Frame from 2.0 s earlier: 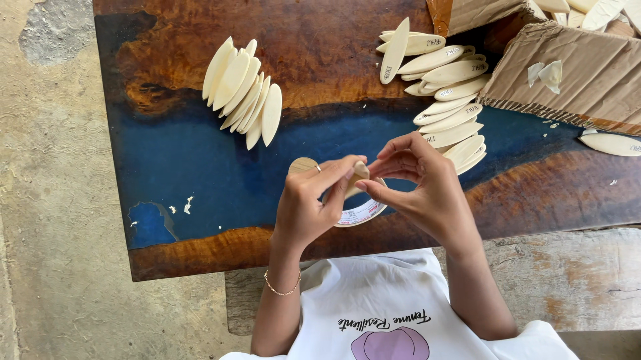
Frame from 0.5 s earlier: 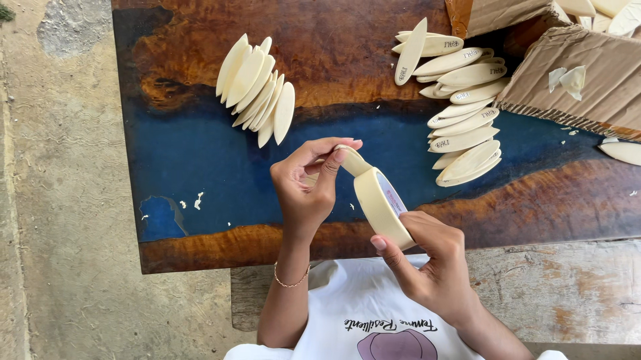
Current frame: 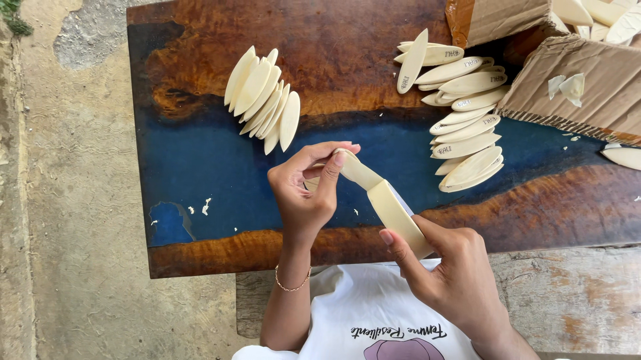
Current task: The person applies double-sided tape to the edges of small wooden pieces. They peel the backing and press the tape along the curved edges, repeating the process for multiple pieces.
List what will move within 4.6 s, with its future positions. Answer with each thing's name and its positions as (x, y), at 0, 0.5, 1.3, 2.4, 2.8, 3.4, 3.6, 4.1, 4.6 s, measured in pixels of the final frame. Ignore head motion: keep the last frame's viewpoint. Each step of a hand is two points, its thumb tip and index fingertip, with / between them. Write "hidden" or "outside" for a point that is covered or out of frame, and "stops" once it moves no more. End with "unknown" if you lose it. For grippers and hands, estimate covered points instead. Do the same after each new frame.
roll of cream tape: (401, 220) (375, 236) (377, 230) (393, 223) stops
small surfboard-shaped wooden piece: (335, 162) (348, 169) (359, 160) (371, 177) (376, 178) (375, 178) (376, 179) (370, 181) (370, 183)
left hand: (340, 152)/(350, 149) (350, 162)/(363, 162) (363, 155)/(374, 155) (372, 170)/(381, 167) (373, 171)/(384, 173) (371, 171)/(381, 173) (370, 173)/(380, 174) (368, 174)/(374, 178) (365, 179)/(375, 177)
right hand: (387, 235)/(422, 264) (382, 239)/(371, 194) (365, 220)/(368, 194) (379, 183)/(382, 203) (382, 182)/(385, 205) (383, 182)/(385, 205) (382, 184)/(383, 207) (377, 188)/(378, 214) (376, 189)/(378, 213)

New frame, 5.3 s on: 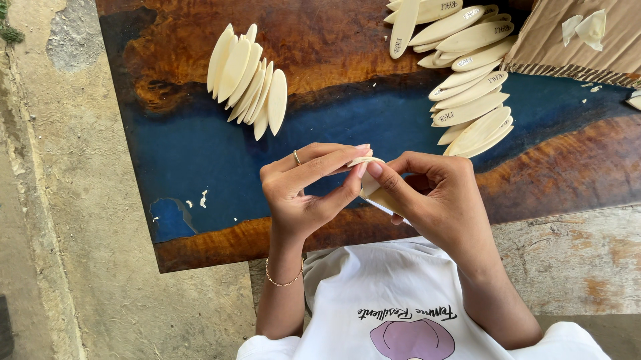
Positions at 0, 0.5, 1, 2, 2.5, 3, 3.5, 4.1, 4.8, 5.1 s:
roll of cream tape: (395, 199) (394, 199) (394, 212) (394, 169) (389, 137) (396, 133) (395, 132) (394, 131) (386, 137) (400, 123)
small surfboard-shaped wooden piece: (363, 161) (362, 164) (362, 173) (354, 134) (344, 115) (337, 119) (340, 123) (336, 123) (341, 127) (343, 127)
left hand: (362, 157)/(364, 152) (358, 158)/(358, 160) (355, 170)/(350, 176) (341, 139)/(339, 139) (350, 118)/(344, 105) (339, 121)/(336, 117) (343, 123)/(336, 120) (364, 134)/(347, 109) (346, 128)/(341, 124) (352, 127)/(343, 122)
right hand: (370, 167)/(375, 194) (370, 172)/(372, 190) (374, 186)/(373, 206) (362, 138)/(398, 117) (353, 118)/(361, 116) (358, 125)/(368, 109) (358, 118)/(363, 105) (358, 116)/(360, 111) (357, 140)/(375, 123) (369, 125)/(381, 122)

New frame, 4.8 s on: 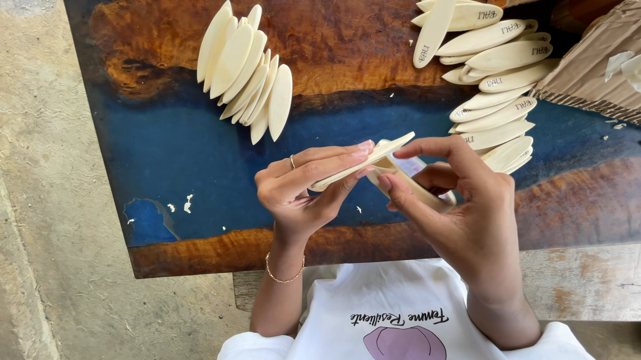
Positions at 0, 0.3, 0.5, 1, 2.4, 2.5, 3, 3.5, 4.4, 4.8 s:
roll of cream tape: (413, 178) (432, 166) (434, 165) (435, 166) (439, 156) (442, 153) (444, 151) (445, 153) (445, 156) (444, 159)
small surfboard-shaped wooden piece: (363, 161) (364, 162) (366, 164) (368, 168) (371, 162) (373, 160) (378, 166) (379, 168) (379, 173) (376, 175)
left hand: (368, 163)/(364, 159) (374, 161)/(366, 158) (375, 162)/(367, 159) (377, 171)/(369, 168) (375, 161)/(372, 153) (379, 163)/(374, 155) (379, 166)/(374, 162) (380, 169)/(378, 166) stops
right hand: (378, 177)/(400, 159) (394, 161)/(410, 161) (395, 158)/(408, 160) (393, 159)/(408, 161) (397, 160)/(411, 161) (404, 153)/(416, 158) (402, 154)/(419, 158) (408, 155)/(421, 160) (407, 160)/(424, 158) (405, 161)/(414, 147)

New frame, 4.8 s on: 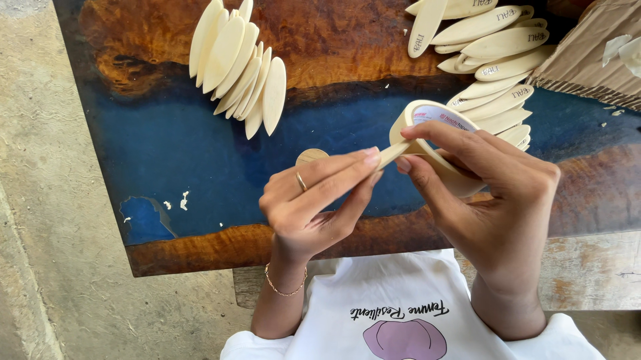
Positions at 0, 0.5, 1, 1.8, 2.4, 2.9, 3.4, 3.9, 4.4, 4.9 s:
roll of cream tape: (439, 148) (421, 154) (425, 149) (430, 147) (431, 152) (426, 157) (418, 157) (413, 159) (407, 155) (411, 160)
small surfboard-shaped wooden piece: (371, 166) (367, 160) (369, 175) (374, 183) (374, 185) (361, 176) (359, 178) (356, 183) (350, 179) (343, 177)
left hand: (375, 164)/(375, 161) (374, 151)/(375, 152) (378, 172)/(374, 169) (381, 179)/(379, 179) (382, 179)/(381, 179) (378, 167)/(382, 159) (387, 170)/(382, 173) (381, 175)/(374, 176) (379, 170)/(377, 166) (373, 164)/(369, 161)
right hand: (400, 152)/(409, 137) (392, 159)/(395, 120) (397, 162)/(398, 135) (406, 164)/(404, 141) (406, 167)/(404, 145) (396, 173)/(390, 147) (402, 172)/(389, 146) (394, 177)/(405, 173) (393, 172)/(398, 169) (394, 173)/(397, 167)

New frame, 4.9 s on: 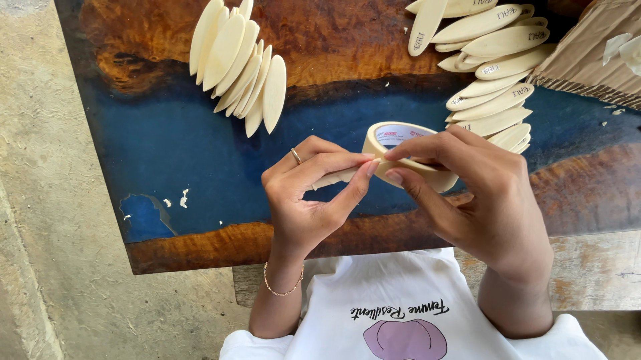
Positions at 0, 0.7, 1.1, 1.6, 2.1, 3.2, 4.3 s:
roll of cream tape: (411, 157) (415, 150) (404, 145) (413, 148) (400, 178) (401, 146) (401, 146)
small surfboard-shaped wooden piece: (343, 174) (342, 167) (332, 160) (341, 147) (329, 130) (354, 145) (368, 154)
left hand: (372, 161)/(368, 158) (370, 149)/(368, 145) (360, 135)/(357, 133) (359, 130)/(360, 118) (338, 113)/(337, 99) (361, 150)/(345, 91) (370, 156)/(356, 128)
right hand: (393, 170)/(397, 164) (389, 149)/(386, 152) (368, 150)/(374, 153) (373, 153)/(379, 153) (360, 190)/(360, 191) (381, 178)/(390, 158) (390, 168)/(377, 161)

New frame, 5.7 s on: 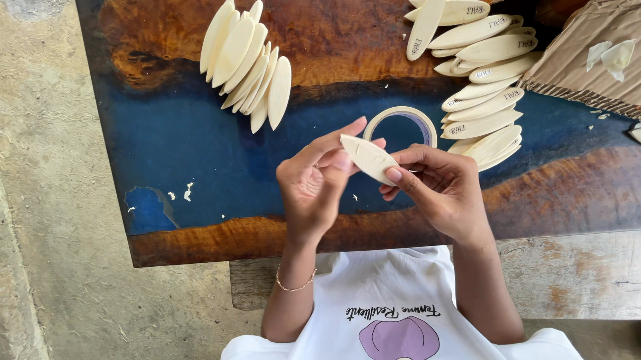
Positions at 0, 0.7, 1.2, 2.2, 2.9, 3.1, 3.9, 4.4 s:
roll of cream tape: (400, 141) (400, 141) (400, 141) (422, 156) (412, 167) (411, 165) (428, 187) (400, 200)
small surfboard-shaped wooden piece: (372, 160) (368, 170) (367, 167) (330, 136) (367, 140) (353, 140) (356, 152) (370, 143)
left hand: (348, 155)/(362, 131) (321, 151)/(343, 139) (328, 163)/(343, 142) (292, 136)/(297, 131) (366, 158)/(366, 150) (364, 154)/(353, 146) (367, 151)/(380, 148) (368, 140)/(390, 164)
right hand: (389, 172)/(383, 168) (390, 202)/(399, 165) (386, 193)/(397, 162) (434, 164)/(441, 160) (411, 158)/(407, 120) (402, 161)/(394, 151) (414, 194)/(413, 185) (432, 183)/(420, 178)

